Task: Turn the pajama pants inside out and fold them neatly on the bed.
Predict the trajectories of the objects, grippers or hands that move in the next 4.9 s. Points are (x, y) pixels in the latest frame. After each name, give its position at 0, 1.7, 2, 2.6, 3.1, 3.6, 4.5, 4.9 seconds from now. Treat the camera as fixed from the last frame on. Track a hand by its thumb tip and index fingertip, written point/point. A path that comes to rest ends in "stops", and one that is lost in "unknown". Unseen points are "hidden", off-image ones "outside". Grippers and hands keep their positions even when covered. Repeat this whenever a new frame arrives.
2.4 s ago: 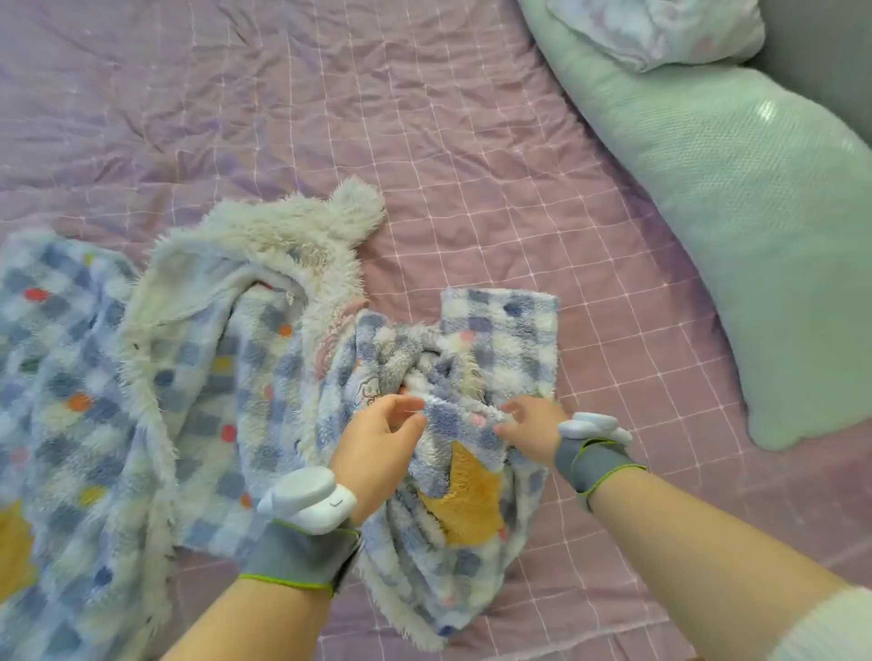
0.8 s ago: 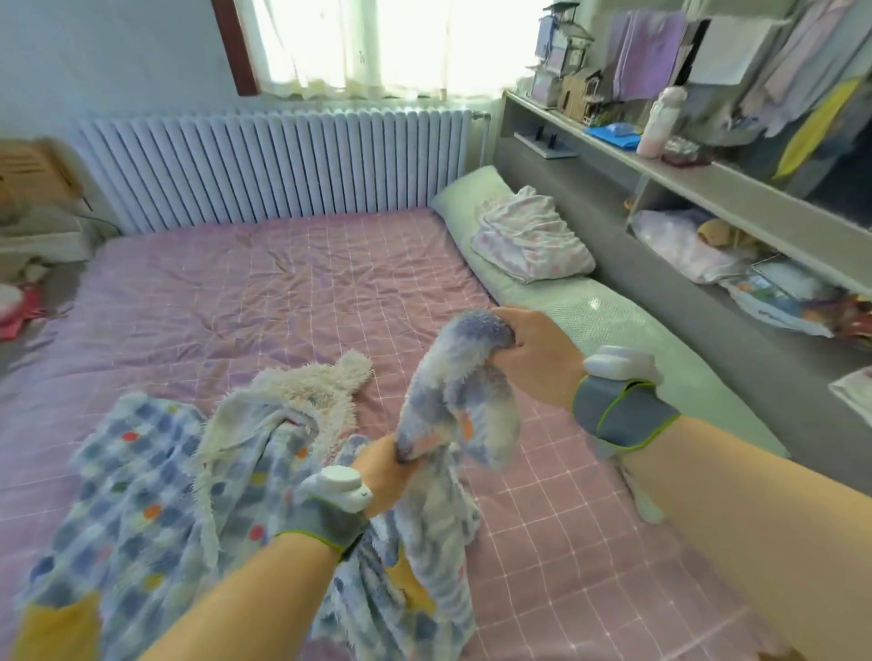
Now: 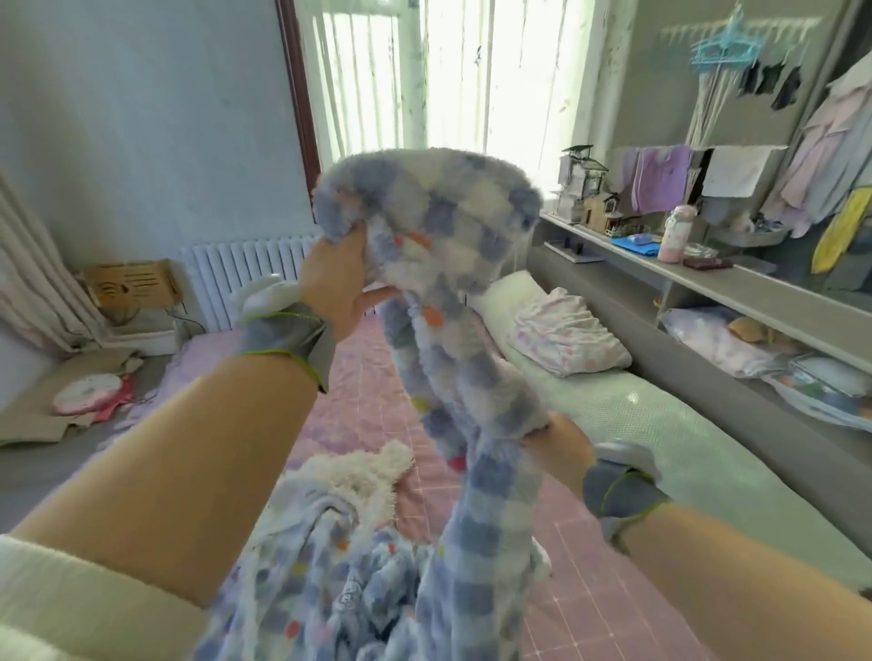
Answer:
blue checkered pajama pants: (456, 382) (448, 462) (448, 429) (392, 206) (369, 191) (396, 233) (401, 228) (405, 223)
left hand: (389, 249)/(373, 240) (405, 350)/(346, 268) (339, 290)/(334, 274) outside unknown
right hand: (509, 433)/(510, 439) (464, 323)/(462, 325) (492, 324)/(499, 311) outside (332, 57)/outside (366, 114)/(409, 51) (432, 68)/(441, 105) (369, 65)/(401, 44)

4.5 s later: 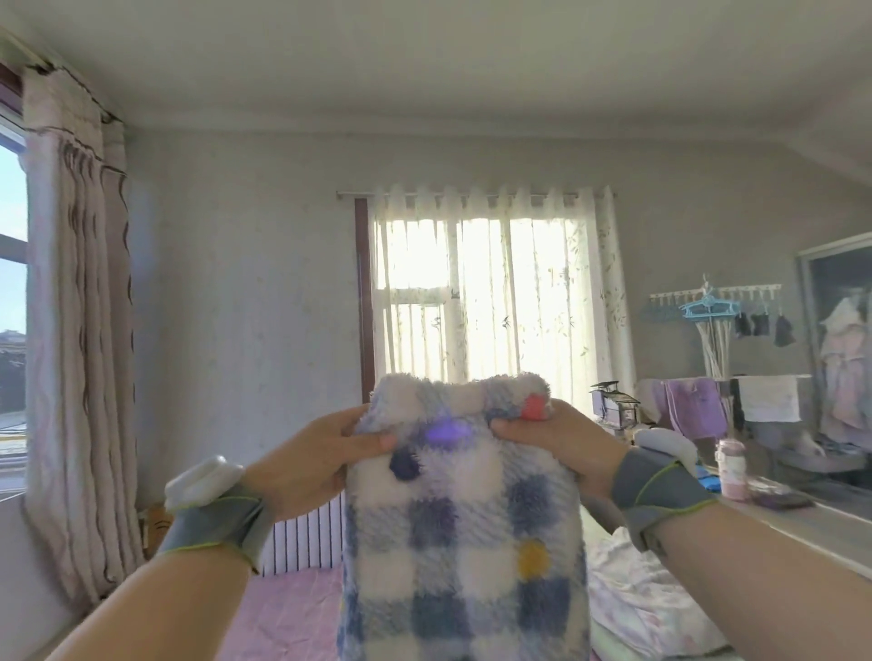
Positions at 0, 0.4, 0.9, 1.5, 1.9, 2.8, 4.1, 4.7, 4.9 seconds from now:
blue checkered pajama pants: (463, 532) (465, 524) (459, 557) outside outside outside outside outside outside
left hand: (406, 439)/(417, 424) (387, 451)/(393, 412) (393, 472)/(417, 446) (322, 629)/(296, 552) (59, 568)/(74, 539) outside outside outside outside
right hand: (482, 436)/(487, 436) (443, 430)/(461, 409) (445, 516)/(444, 466) (304, 465)/(332, 479) (149, 450)/(206, 437) outside outside outside outside

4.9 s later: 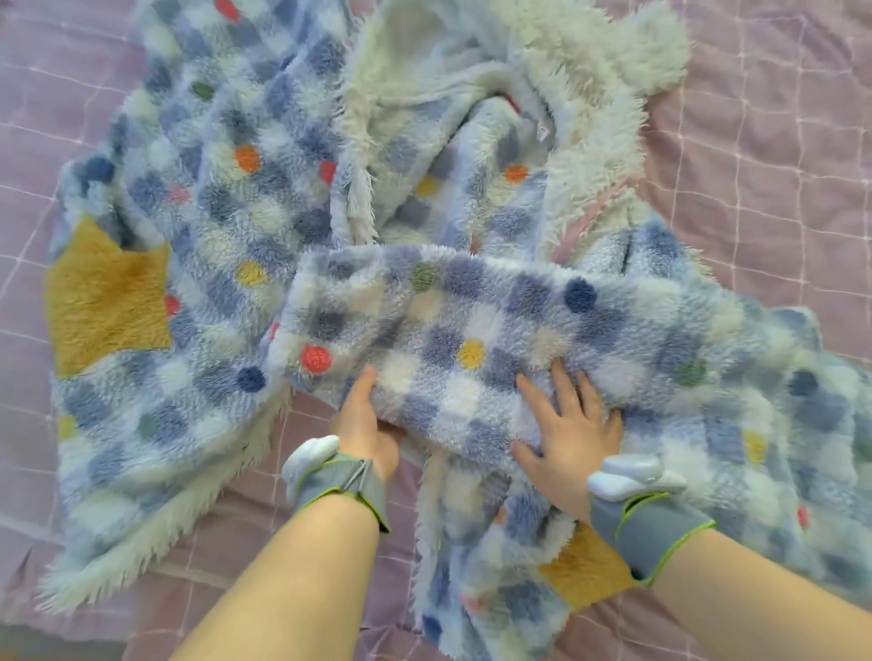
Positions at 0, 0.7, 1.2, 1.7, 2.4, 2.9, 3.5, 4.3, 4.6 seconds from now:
blue checkered pajama pants: (599, 365) outside (871, 446) (794, 446) (689, 424) (774, 430) (669, 417) (617, 405) (626, 387)
left hand: (376, 359)/(381, 371) (737, 500)/(740, 394) (851, 432)/(846, 365) (731, 435)/(742, 353) (870, 548)/outside outside (623, 531)/(692, 423) (616, 499)/(700, 451) (620, 450)/(736, 408)
right hand: (509, 432)/(517, 365) outside/(860, 362) (796, 474)/(784, 437) (779, 462)/(759, 464) outside outside (754, 493)/(819, 418) (684, 543)/(709, 442) (694, 460)/(701, 389)

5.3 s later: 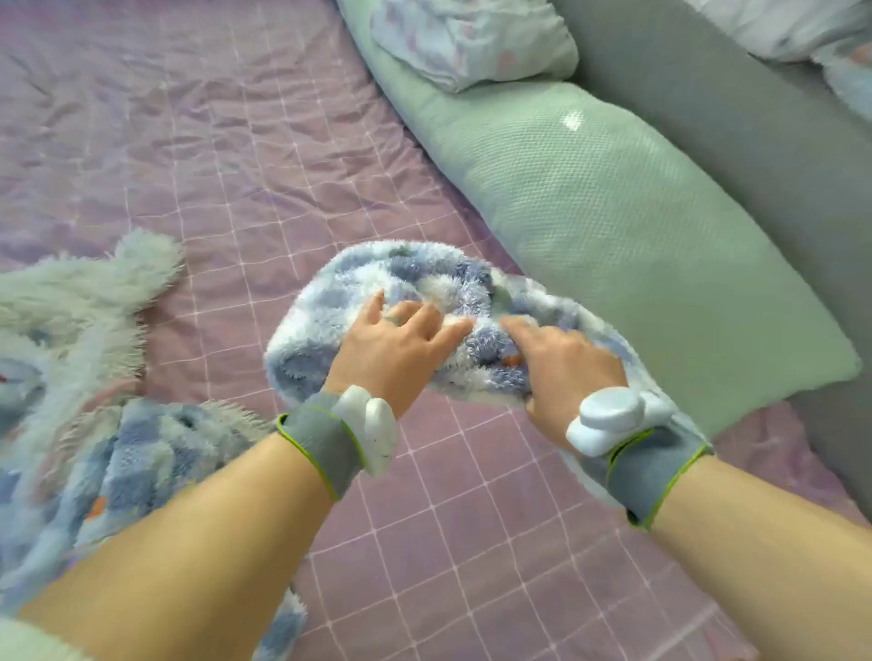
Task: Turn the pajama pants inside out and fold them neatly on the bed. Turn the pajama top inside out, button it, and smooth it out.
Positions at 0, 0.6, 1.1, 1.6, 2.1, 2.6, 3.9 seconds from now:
blue checkered pajama pants: (470, 334) (463, 454) (469, 458) (479, 429) stops
checkered hooded pajama top: (95, 436) (95, 436) (95, 436) (95, 436) outside outside hidden
left hand: (414, 351)/(455, 326) (418, 520)/(427, 493) (451, 467)/(449, 423) (231, 540)/(255, 507) outside outside outside
right hand: (530, 380)/(503, 315) (443, 510)/(466, 456) (455, 484)/(480, 431) (273, 521)/(286, 512) (107, 628)/(177, 536) outside outside

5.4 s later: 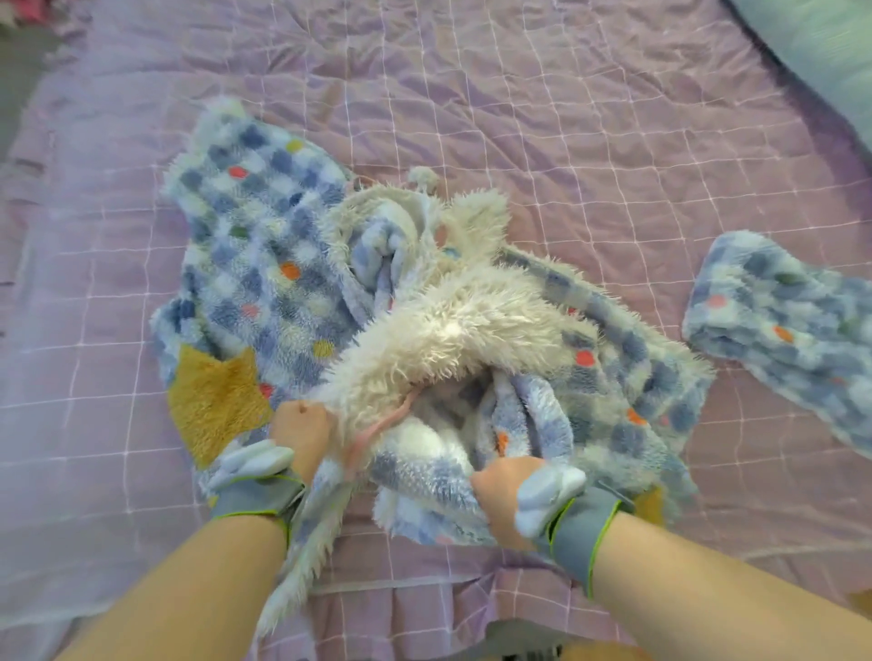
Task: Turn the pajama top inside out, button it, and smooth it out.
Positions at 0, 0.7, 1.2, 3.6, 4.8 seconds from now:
checkered hooded pajama top: (416, 368) (412, 352) (414, 360) (206, 369) (475, 493)
left hand: (318, 418)/(324, 418) (383, 464)/(415, 431) (342, 322)/(385, 298) unknown
right hand: (497, 497)/(489, 491) (487, 472)/(457, 417) (601, 379)/(601, 362) (411, 199)/outside outside

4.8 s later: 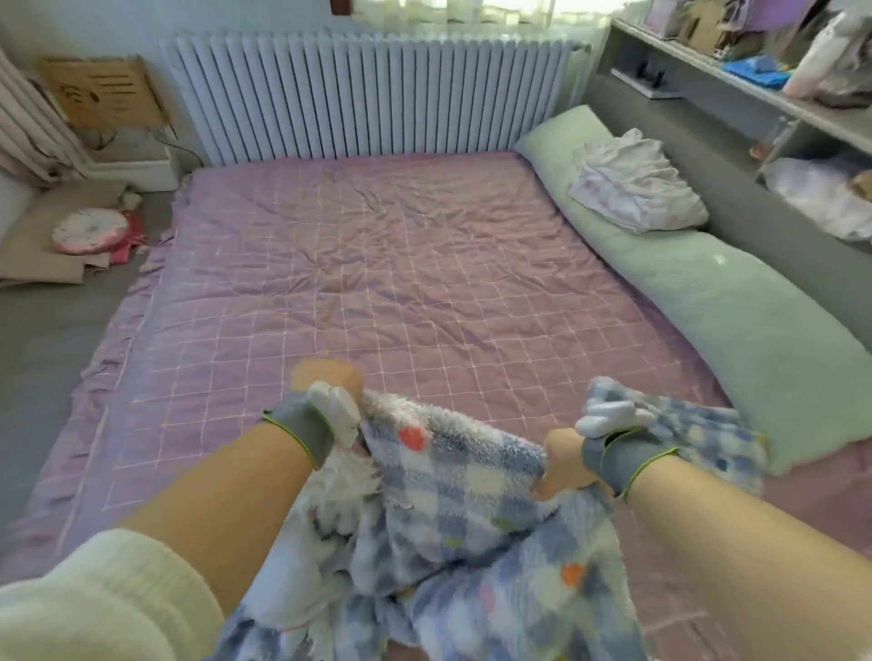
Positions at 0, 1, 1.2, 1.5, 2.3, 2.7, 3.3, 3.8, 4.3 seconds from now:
checkered hooded pajama top: (429, 545) (400, 428) (405, 433) (402, 437) (413, 451) (413, 451) (396, 467) (398, 441) (405, 453)
left hand: (355, 410)/(363, 414) (470, 401)/(465, 381) (510, 438)/(485, 413) (476, 459)/(487, 425) (483, 434)/(489, 427) (338, 436)/(346, 427) (319, 471)/(315, 471) (303, 428)/(292, 421) (321, 474)/(323, 466)
right hand: (532, 486)/(566, 478) (522, 404)/(522, 384) (525, 429)/(540, 411) (545, 405)/(537, 398) (518, 420)/(510, 414) (403, 429)/(400, 422) (354, 396)/(358, 399) (400, 371)/(419, 376) (407, 431)/(415, 430)

